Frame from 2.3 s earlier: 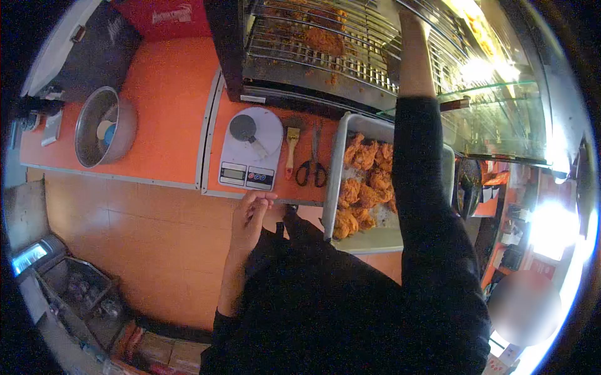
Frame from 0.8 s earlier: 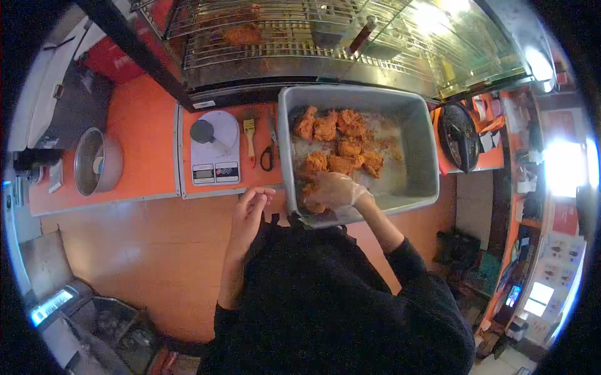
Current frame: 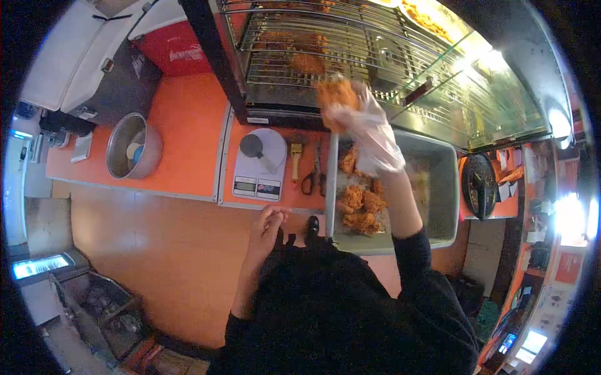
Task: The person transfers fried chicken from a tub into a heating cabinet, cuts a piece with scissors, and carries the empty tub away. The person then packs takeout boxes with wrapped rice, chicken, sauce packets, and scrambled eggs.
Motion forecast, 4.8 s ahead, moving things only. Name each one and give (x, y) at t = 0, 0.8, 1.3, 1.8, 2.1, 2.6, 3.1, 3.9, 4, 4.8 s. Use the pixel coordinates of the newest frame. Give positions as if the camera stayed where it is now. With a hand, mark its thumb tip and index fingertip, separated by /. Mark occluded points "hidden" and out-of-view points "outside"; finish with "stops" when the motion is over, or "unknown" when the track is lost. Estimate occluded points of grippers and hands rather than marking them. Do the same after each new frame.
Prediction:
fried chicken piece: (336, 101) (258, 12) (260, 21) (274, 28) stops
fried chicken piece: (352, 198) (352, 198) (352, 198) (352, 198) (352, 198) (352, 198) (352, 198) (352, 198) (352, 198) (374, 144)
left hand: (279, 214)/(286, 212) (249, 201)/(256, 199) (258, 205)/(266, 203) (245, 204)/(251, 202) (243, 200)/(250, 198) (244, 204)/(250, 202) (248, 207)/(254, 204) (277, 205)/(283, 203) (287, 206)/(293, 204) (299, 209)/(304, 208)
right hand: (331, 108)/(338, 85) (262, 17)/(268, 4) (267, 30)/(267, 20) (285, 17)/(286, 9) (290, 14)/(292, 6) (297, 15)/(300, 6) (305, 17)/(310, 9) (388, 130)/(385, 116) (389, 168)/(384, 150) (389, 146)/(376, 137)

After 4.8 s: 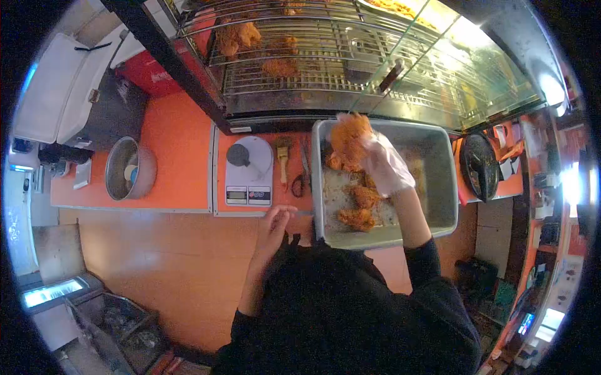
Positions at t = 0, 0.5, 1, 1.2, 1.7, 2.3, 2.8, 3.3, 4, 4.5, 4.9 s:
fried chicken piece: (365, 195) (365, 195) (365, 195) (365, 195) (365, 195) (364, 195) (376, 171) (304, 85) (287, 37) (288, 24) (292, 25)
left hand: (287, 212)/(293, 211) (268, 213)/(274, 212) (261, 208)/(267, 206) (267, 206)/(273, 204) (305, 210)/(307, 207) (313, 214)/(316, 211) (310, 214)/(313, 212) (288, 214)/(292, 211) (269, 214)/(271, 210) stops
right hand: (364, 138)/(352, 131) (312, 17)/(330, 10) (301, 16)/(320, 11) (312, 65)/(329, 59) (404, 191)/(404, 175) (366, 201)/(378, 191) (396, 172)/(390, 170) (332, 92)/(328, 87) (295, 34)/(293, 17) (288, 45)/(294, 25) (275, 54)/(278, 34)

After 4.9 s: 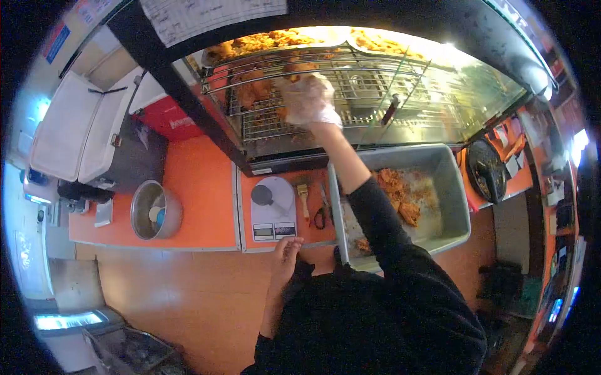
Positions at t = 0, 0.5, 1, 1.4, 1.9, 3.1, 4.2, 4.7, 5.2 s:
fried chicken piece: (299, 72) (286, 83) stops
fried chicken drumstick: (352, 186) (352, 186) (352, 186) (361, 190) (382, 200) (355, 223) stops
fried chicken piece: (362, 245) (362, 245) (362, 245) (362, 245) (362, 245) (377, 239) (386, 213) (329, 78) (324, 73)
left hand: (297, 243)/(300, 242) (298, 244)/(302, 242) (317, 243)/(319, 240) (322, 246)/(324, 243) (328, 247)/(332, 245) (330, 242)/(332, 241) (324, 241)/(327, 238) (300, 241)/(302, 237) (299, 238)/(302, 235)
right hand: (287, 101)/(287, 82) (292, 124)/(305, 108) (368, 189)/(361, 173) (365, 200)/(364, 182) (393, 214)/(392, 191) (357, 246)/(359, 245) (382, 213)/(388, 202) (334, 88)/(338, 93) (312, 81)/(329, 83)

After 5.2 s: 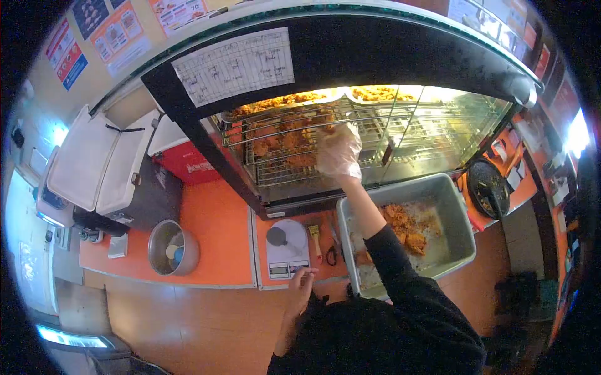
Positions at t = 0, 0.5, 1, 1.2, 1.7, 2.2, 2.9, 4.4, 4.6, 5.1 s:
fried chicken piece: (295, 134) (295, 134) (295, 134) (295, 134) (282, 131) (253, 137) (252, 136) (282, 138) stops
left hand: (312, 274)/(315, 271) (310, 274)/(312, 270) (308, 274)/(310, 271) (309, 274)/(310, 271) (310, 274)/(313, 271) (305, 276)/(307, 273) (298, 278)/(301, 274) (336, 274)/(336, 269) (344, 277)/(344, 271) (336, 281)/(336, 276)
right hand: (318, 132)/(332, 132) (324, 130)/(332, 119) (333, 124)/(334, 113) (320, 128)/(325, 113) (279, 142)/(285, 127) (253, 146)/(264, 120) (250, 152)/(246, 122) (403, 216)/(398, 205) (382, 227)/(377, 220) (372, 227)/(366, 215)

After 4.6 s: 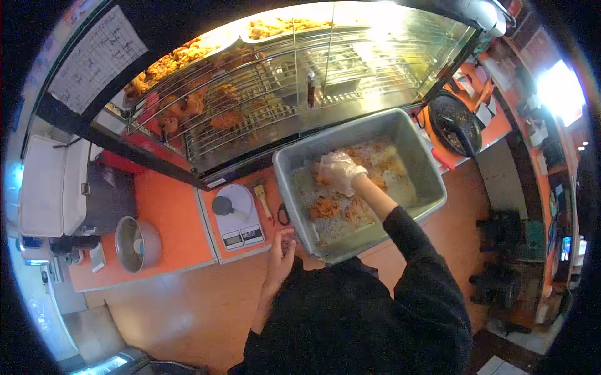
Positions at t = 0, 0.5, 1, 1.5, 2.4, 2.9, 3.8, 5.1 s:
fried chicken piece: (324, 172) (303, 167) (220, 118) (219, 96) stops
left hand: (293, 240)/(292, 232) (287, 245)/(286, 238) (275, 242)/(276, 237) (267, 241)/(270, 236) (286, 239)/(278, 228) (299, 240)/(292, 231) (296, 238)/(294, 231) (294, 236)/(293, 226)
right hand: (330, 176)/(324, 169) (310, 181)/(302, 167) (227, 138)/(216, 95) (233, 102)/(217, 83) (371, 167)/(372, 160) (358, 173)/(369, 171) (361, 185)/(367, 181) (354, 188)/(366, 176)

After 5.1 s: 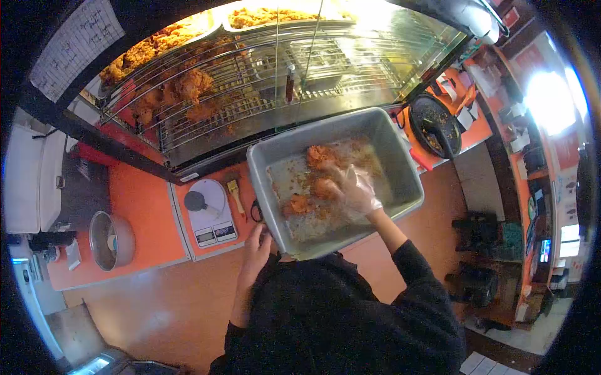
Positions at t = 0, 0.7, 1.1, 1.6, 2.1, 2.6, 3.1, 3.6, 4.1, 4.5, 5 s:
fried chicken piece: (327, 187) (335, 161) (346, 172) (265, 142) (225, 71) (229, 68) stops
fried chicken piece: hidden hidden hidden hidden hidden (335, 187) (352, 186) (368, 166) (340, 181) (239, 146) (149, 91)
left hand: (267, 234)/(266, 223) (267, 236)/(265, 226) (268, 235)/(266, 227) (258, 237)/(257, 230) (245, 239)/(246, 233) (251, 238)/(253, 231) (267, 236)/(267, 231) (270, 238)/(269, 230) (268, 236)/(264, 224) (256, 236)/(255, 229) (240, 239)/(241, 235)
right hand: (330, 186)/(342, 174) (331, 177)/(330, 156) (369, 162)/(350, 145) (257, 160)/(257, 125) (234, 82)/(217, 64) (342, 170)/(342, 159) (356, 189)/(353, 178) (396, 153)/(365, 144) (344, 170)/(339, 162) (235, 170)/(240, 123) (131, 105)/(146, 85)

